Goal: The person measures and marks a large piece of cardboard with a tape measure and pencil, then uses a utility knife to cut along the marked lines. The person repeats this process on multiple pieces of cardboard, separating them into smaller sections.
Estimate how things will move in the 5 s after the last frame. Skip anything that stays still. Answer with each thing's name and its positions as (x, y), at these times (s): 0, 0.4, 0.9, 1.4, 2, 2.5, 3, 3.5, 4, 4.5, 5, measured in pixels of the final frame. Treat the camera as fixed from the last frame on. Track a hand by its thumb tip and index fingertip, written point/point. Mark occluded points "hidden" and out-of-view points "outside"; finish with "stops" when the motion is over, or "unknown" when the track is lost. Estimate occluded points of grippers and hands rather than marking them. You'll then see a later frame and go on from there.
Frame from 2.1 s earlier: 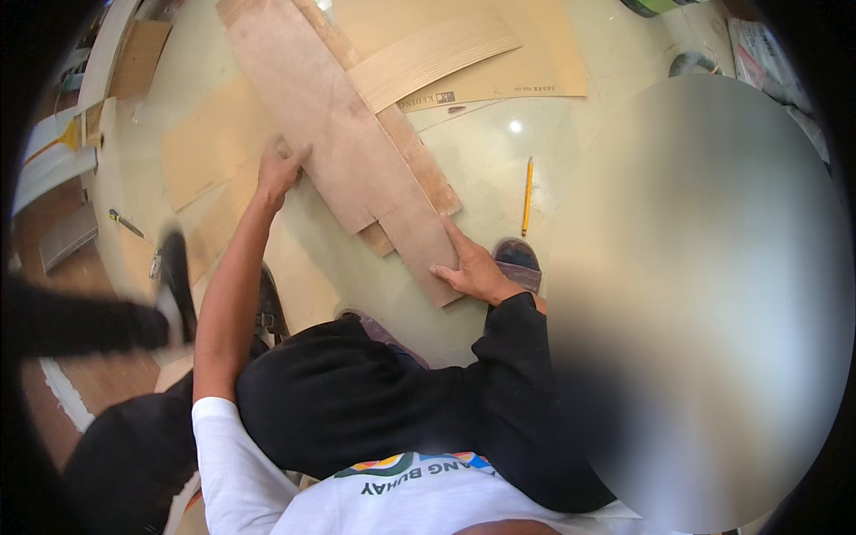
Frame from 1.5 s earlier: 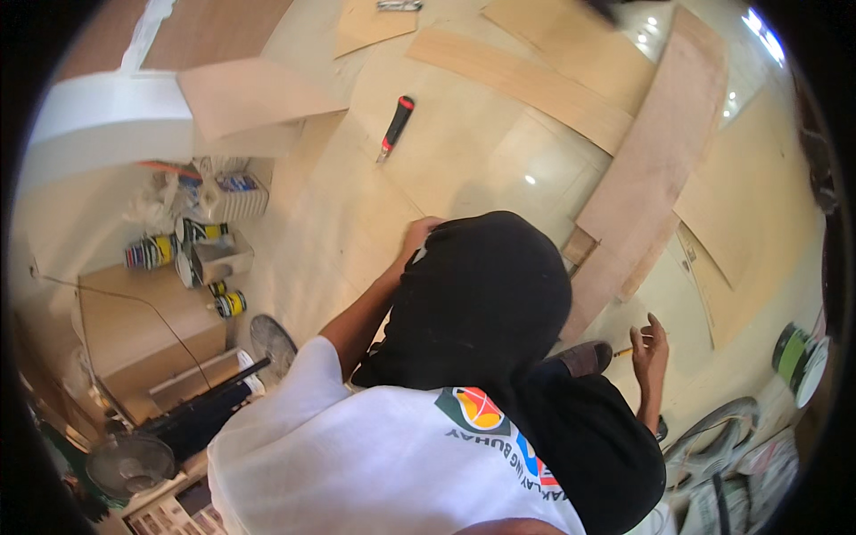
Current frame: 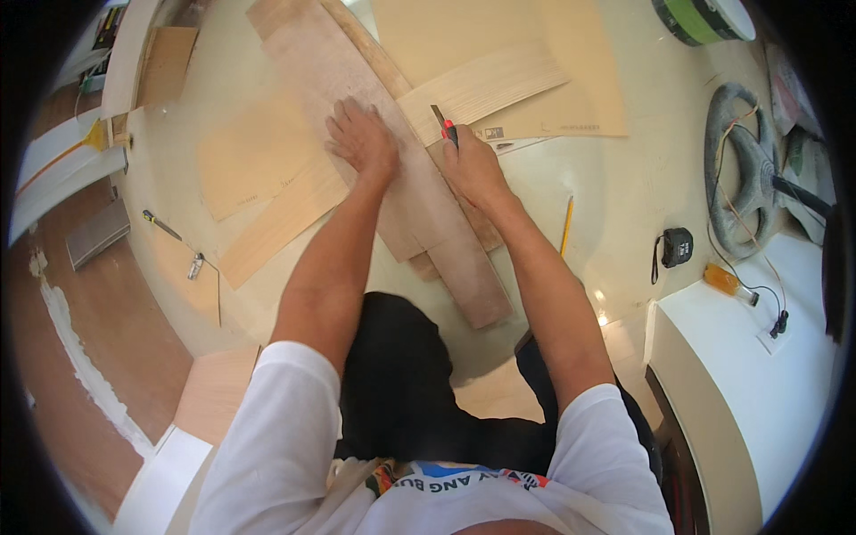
notched plywood board: (381, 167) (344, 114) (341, 115) (336, 110) stops
red and black utility knife: (448, 130) (416, 150) (425, 164) (436, 161) (416, 159) (450, 215) (421, 158) (440, 200) (428, 163) (410, 158) (446, 210)
left hand: (370, 104)/(344, 98) (377, 121)/(346, 112) (379, 124)/(347, 111) (379, 120)/(347, 109) (380, 127)/(347, 113) unknown
right hand: (444, 144)/(454, 142) (412, 143)/(425, 141) (418, 155)/(430, 152) (428, 153)/(439, 150) (415, 143)/(424, 143) (451, 198)/(457, 196) (414, 143)/(425, 142) (439, 185)/(447, 183) (421, 144)/(432, 144) (410, 143)/(421, 142) (447, 194)/(455, 192)

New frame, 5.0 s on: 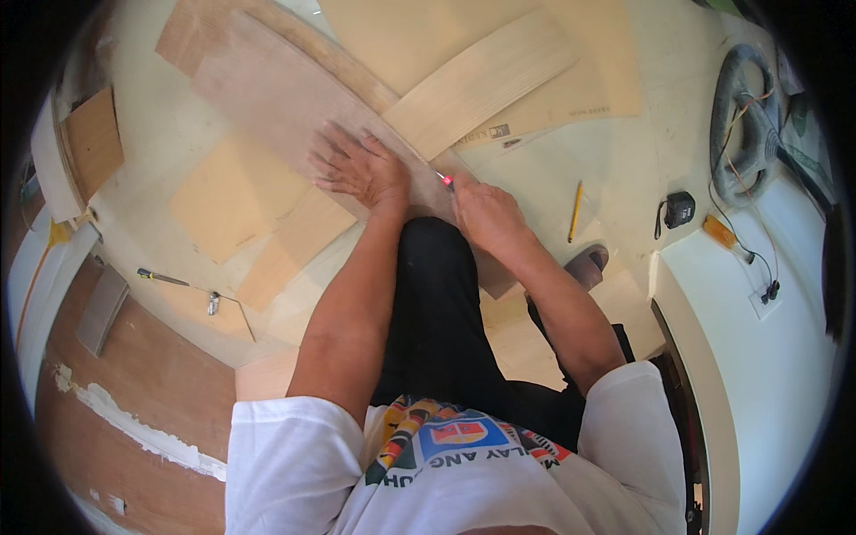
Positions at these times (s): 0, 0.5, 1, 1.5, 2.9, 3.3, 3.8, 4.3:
notched plywood board: (303, 116) (302, 116) (304, 115) hidden (302, 114) (305, 123) (354, 154) (398, 183)
red and black utility knife: (448, 182) (401, 136) (449, 186) (489, 132) (395, 132) (494, 142) (603, 148) (462, 240)
short wood veneer strip: hidden hidden hidden hidden hidden (471, 82) (600, 71) (561, 77)
right hand: (460, 200)/(467, 193) (410, 151)/(421, 147) (454, 199)/(463, 188) (463, 113)/(476, 120) (407, 148)/(416, 144) (474, 158)/(488, 162) (572, 131)/(584, 138) (455, 249)/(476, 210)

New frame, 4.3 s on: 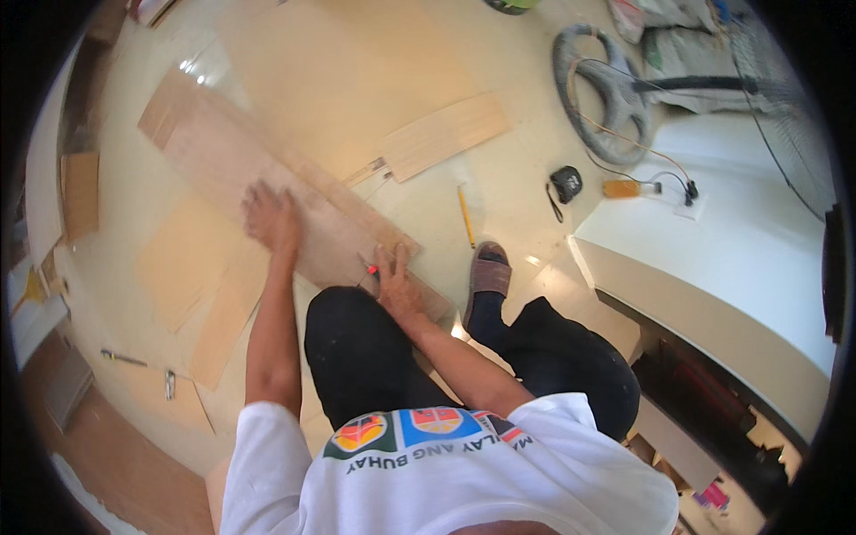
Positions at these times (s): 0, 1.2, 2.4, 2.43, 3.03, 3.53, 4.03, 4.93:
notched plywood board: (305, 225) (337, 86) (314, 164) (314, 164) (314, 164) (314, 164) (331, 120) (533, 138)
rectangular plywood board: (314, 181) (314, 181) (314, 181) (314, 181) (314, 181) (279, 210) (257, 213) (256, 205)
red and black utility knife: (373, 274) (447, 107) (399, 217) stops
long wood veneer strip: (227, 318) (225, 329) (208, 367) (205, 370) (199, 407) (242, 369) stops
left hand: (285, 191)/(257, 181) (254, 360)/(205, 361) (175, 382)/(167, 362) (175, 385)/(166, 365) (164, 426)/(158, 412) (293, 306)/(280, 306) (330, 305)/(284, 314) (315, 303)/(285, 310)
right hand: (374, 292)/(380, 246) (441, 131)/(444, 106) (305, 280)/(302, 266) (289, 283)/(286, 270) (347, 202)/(348, 150) (379, 272)/(369, 233) (443, 158)/(444, 104) (534, 235)/(564, 216)

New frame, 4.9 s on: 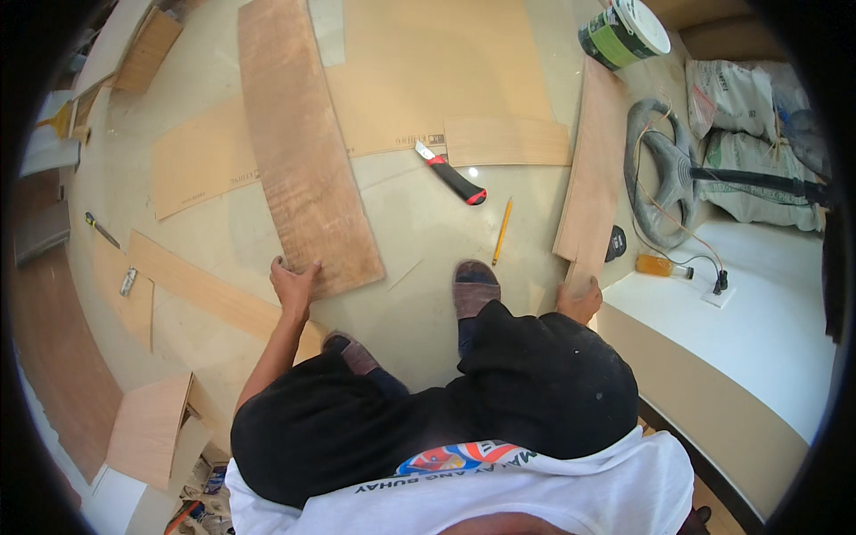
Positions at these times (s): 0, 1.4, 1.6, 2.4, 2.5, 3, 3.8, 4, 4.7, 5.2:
notched plywood board: (594, 174) (591, 195) stops
rectangular plywood board: (300, 147) (298, 164) (281, 174) (236, 141) (246, 136) (285, 118) (290, 61) (293, 41) (293, 41) hidden
large L-shaped tan sheet: (421, 80) (421, 80) (423, 85) (470, 83) (493, 74) (624, 126) (321, 107) (269, 115) (276, 138) (307, 129)
left hand: (312, 264)/(278, 260) (323, 250)/(331, 249) (277, 248)/(289, 245) (177, 234)/(202, 225) (201, 236)/(221, 228) (285, 225)/(290, 226) (213, 249)/(270, 220) (289, 262)/(299, 253) (321, 254)/(316, 253) (346, 258)/(346, 255)
right hand: (557, 284)/(591, 275) (391, 217)/(387, 222) (429, 141)/(425, 155) (456, 159)/(453, 155) (512, 149)/(504, 150) unknown

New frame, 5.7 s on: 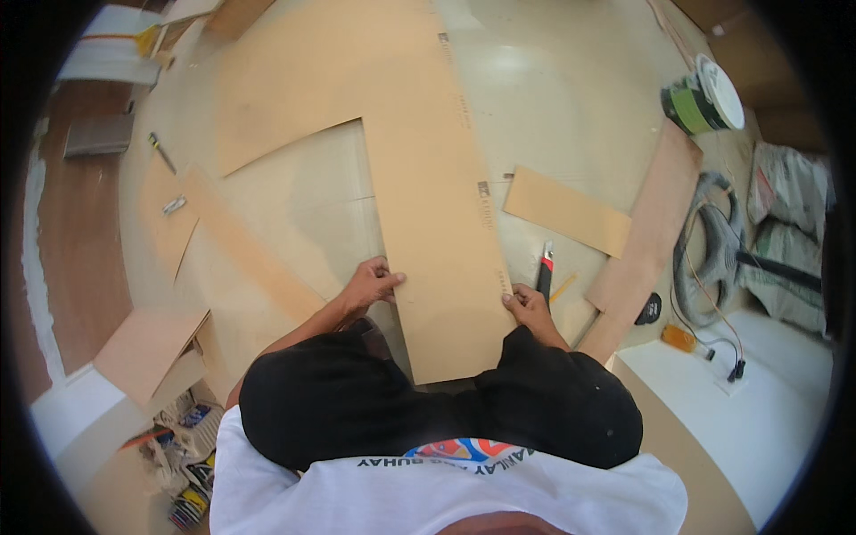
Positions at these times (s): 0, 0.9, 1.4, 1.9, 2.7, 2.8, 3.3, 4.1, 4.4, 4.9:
rectangular plywood board: hidden (467, 180) (459, 167) (479, 170) (492, 234) (504, 249) (476, 360) stops
large L-shaped tan sheet: (401, 127) (379, 164) (376, 153) (371, 140) (397, 172) (400, 172) (406, 155) (452, 241) (452, 241) (439, 240)
black tape measure: (649, 309) (649, 309) (649, 309) (649, 309) (649, 309) (649, 309) (642, 299) (533, 323) (461, 354) (346, 374)
left hand: (401, 272)/(398, 272) (336, 245)/(342, 245) (358, 247)/(361, 253) (350, 248)/(350, 255) (366, 238)/(367, 230) (370, 244)/(371, 237) (385, 237)/(386, 234) (484, 308)/(476, 251) (466, 378)/(472, 327) (354, 346)/(367, 359)
right hand: (504, 294)/(500, 293) (461, 230)/(485, 194) (483, 300)/(503, 259) (470, 294)/(495, 253) (492, 342)/(507, 306) (499, 342)/(505, 308) (645, 308)/(657, 288) (561, 312)/(531, 294) (478, 325)/(453, 335) (501, 332)/(506, 333)

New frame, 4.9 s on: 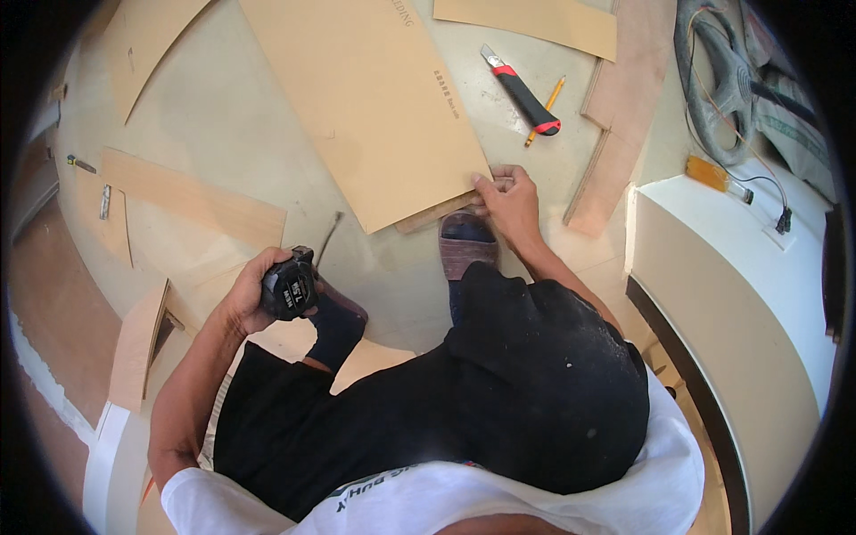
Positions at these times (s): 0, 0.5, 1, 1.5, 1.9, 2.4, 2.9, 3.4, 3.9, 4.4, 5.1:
large L-shaped tan sheet: (348, 74) (360, 78) (360, 78) (360, 78) (353, 68) (305, 11) (370, 92) stops
black tape measure: (288, 286) (379, 253) (427, 229) (369, 211) (297, 216) (191, 213) (312, 216) (375, 204) (376, 211) stops
yellow pencil: (546, 108) (546, 108) (546, 108) (546, 108) (546, 108) (546, 108) (546, 108) (550, 157) (566, 184) (572, 165) (527, 157)
left hand: (287, 248)/(315, 259) (396, 249)/(405, 234) (447, 241)/(434, 198) (377, 209)/(372, 204) (315, 176)/(318, 192) (191, 154)/(206, 176) (334, 182)/(328, 199) (388, 194)/(378, 204) (386, 204)/(376, 211) stops
right hand: (480, 177)/(488, 179) (483, 183)/(493, 180) (445, 221)/(441, 216) (504, 160)/(508, 155) (499, 180)/(492, 152) outside (556, 154)/(550, 140) (573, 126)/(566, 123) (579, 181)/(569, 160) (568, 173)/(565, 159) (500, 145)/(495, 135)

